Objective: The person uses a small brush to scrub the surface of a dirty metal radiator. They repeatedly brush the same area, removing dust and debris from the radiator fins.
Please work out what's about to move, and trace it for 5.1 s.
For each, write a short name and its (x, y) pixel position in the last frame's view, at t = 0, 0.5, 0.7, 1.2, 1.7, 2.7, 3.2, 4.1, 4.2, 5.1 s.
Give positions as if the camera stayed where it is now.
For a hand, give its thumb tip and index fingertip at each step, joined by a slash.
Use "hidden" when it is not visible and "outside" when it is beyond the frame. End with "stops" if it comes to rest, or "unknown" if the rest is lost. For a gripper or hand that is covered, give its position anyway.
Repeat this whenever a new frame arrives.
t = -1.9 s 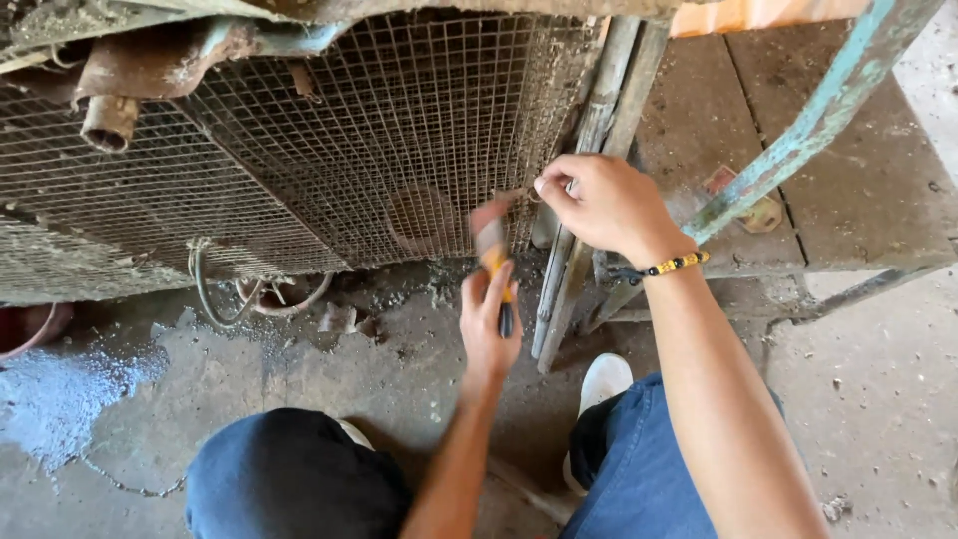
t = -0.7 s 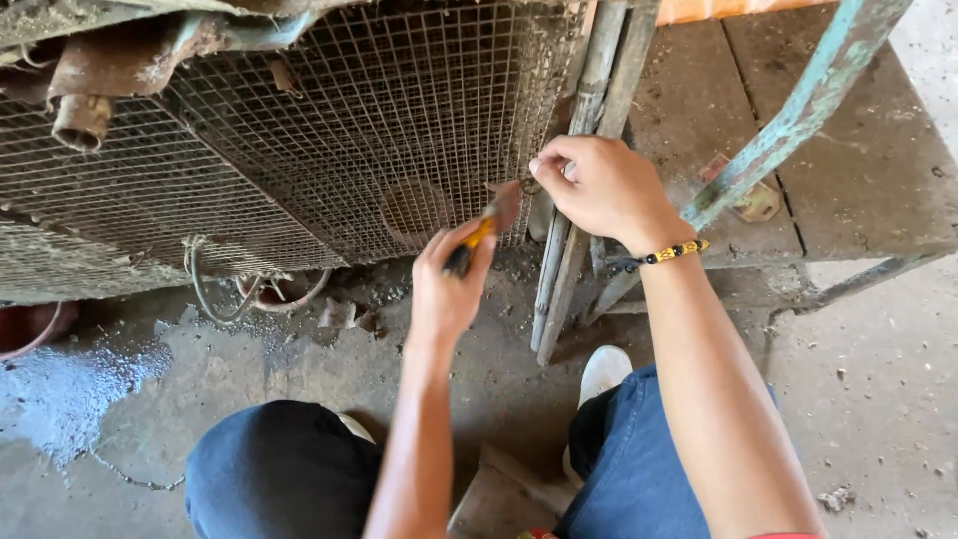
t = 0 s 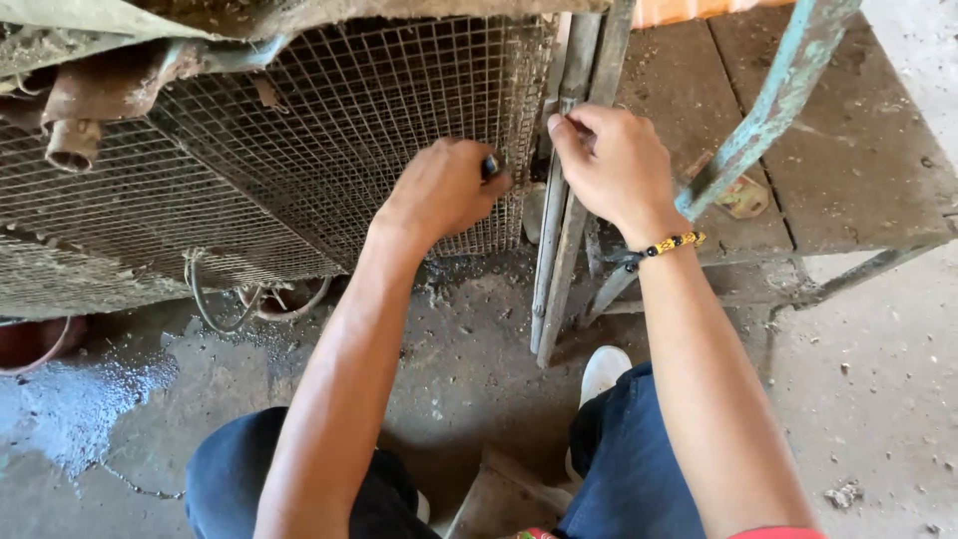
paintbrush with yellow and black handle: (491, 166) (482, 169) (506, 217) (463, 230) (514, 248) (499, 272) (446, 257) (456, 233) (453, 224) (471, 238)
left hand: (501, 175)/(493, 183) (498, 194)/(482, 188) (509, 230)/(515, 212) (478, 244)/(480, 222) (526, 289)/(536, 276) (513, 306)/(513, 299) (448, 281)/(434, 262) (461, 252)/(451, 235) (463, 248)/(452, 229) (483, 264)/(473, 246)
right hand: (552, 129)/(554, 141) (537, 156)/(529, 160) (532, 179)/(523, 196) (540, 217)/(528, 202) (534, 228)/(527, 199) (529, 224)/(532, 205) (534, 225)/(530, 196) (530, 230)/(528, 190) stops

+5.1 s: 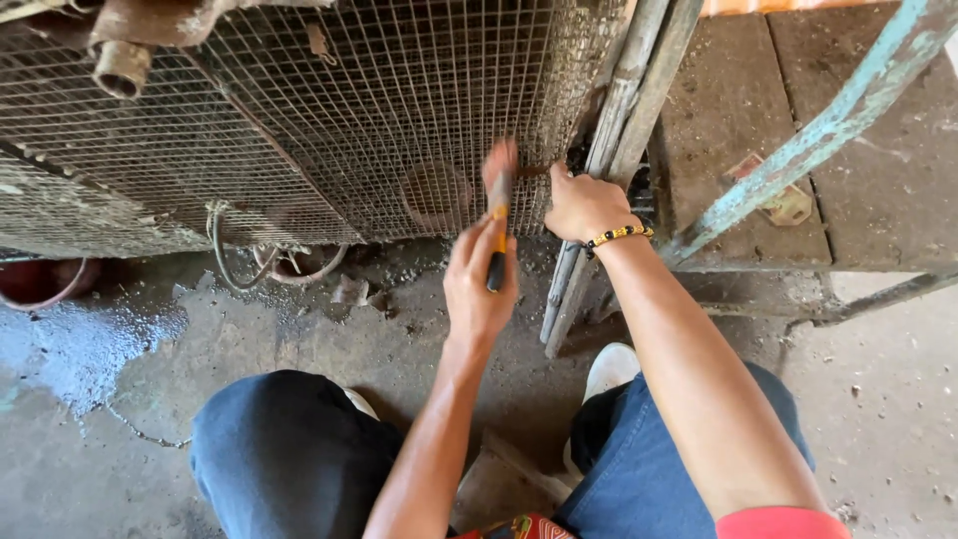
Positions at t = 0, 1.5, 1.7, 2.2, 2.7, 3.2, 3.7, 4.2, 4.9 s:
paintbrush with yellow and black handle: (498, 213) (523, 202) (507, 188) (537, 162) (529, 173) (554, 149) (524, 180) (572, 171) (552, 172)
left hand: (508, 241)/(501, 220) (535, 232)/(537, 210) (517, 201)/(519, 182) (542, 180)/(558, 161) (525, 183)/(531, 167) (548, 184)/(566, 165) (530, 179)/(541, 171) (562, 192)/(583, 178) (548, 226)/(572, 214)
right hand: (557, 206)/(561, 168) (551, 213)/(556, 174) (555, 225)/(557, 179) (550, 224)/(553, 181) (549, 219)/(554, 185) (553, 204)/(561, 203) (550, 223)/(553, 176) (548, 219)/(555, 185) (544, 218)/(557, 214)

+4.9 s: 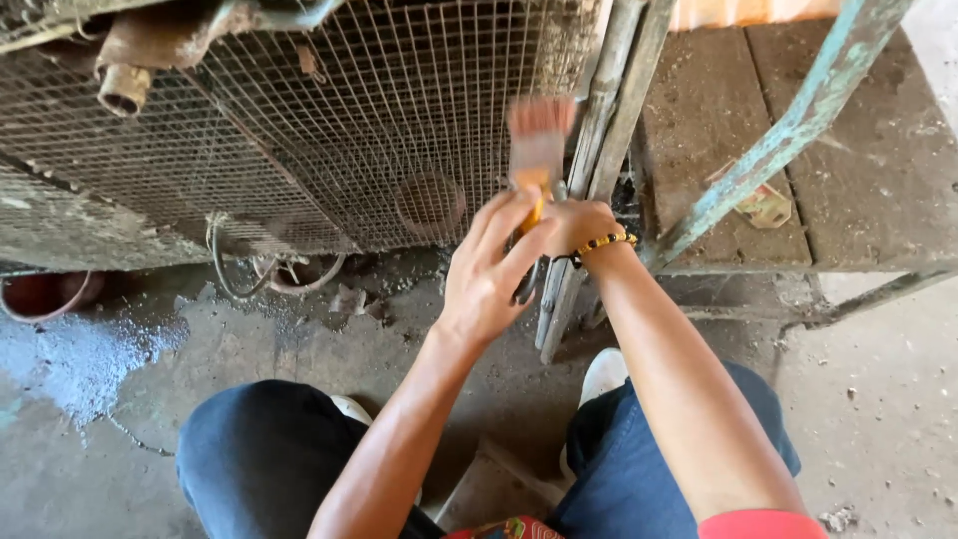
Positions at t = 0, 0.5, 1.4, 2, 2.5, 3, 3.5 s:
paintbrush with yellow and black handle: (533, 187) (509, 197) (430, 259) (466, 294) (462, 207) (498, 187) (467, 187)
left hand: (530, 238)/(553, 226) (515, 218)/(518, 201) (408, 249)/(410, 245) (455, 255)/(468, 277) (433, 259)/(438, 227) (514, 252)/(501, 212) (491, 243)/(466, 210)
right hand: (534, 231)/(548, 228) (538, 239)/(545, 191) (515, 265)/(529, 273) (533, 207)/(548, 229) (566, 156)/(569, 179) (660, 78)/(620, 92) (684, 67)/(619, 75)

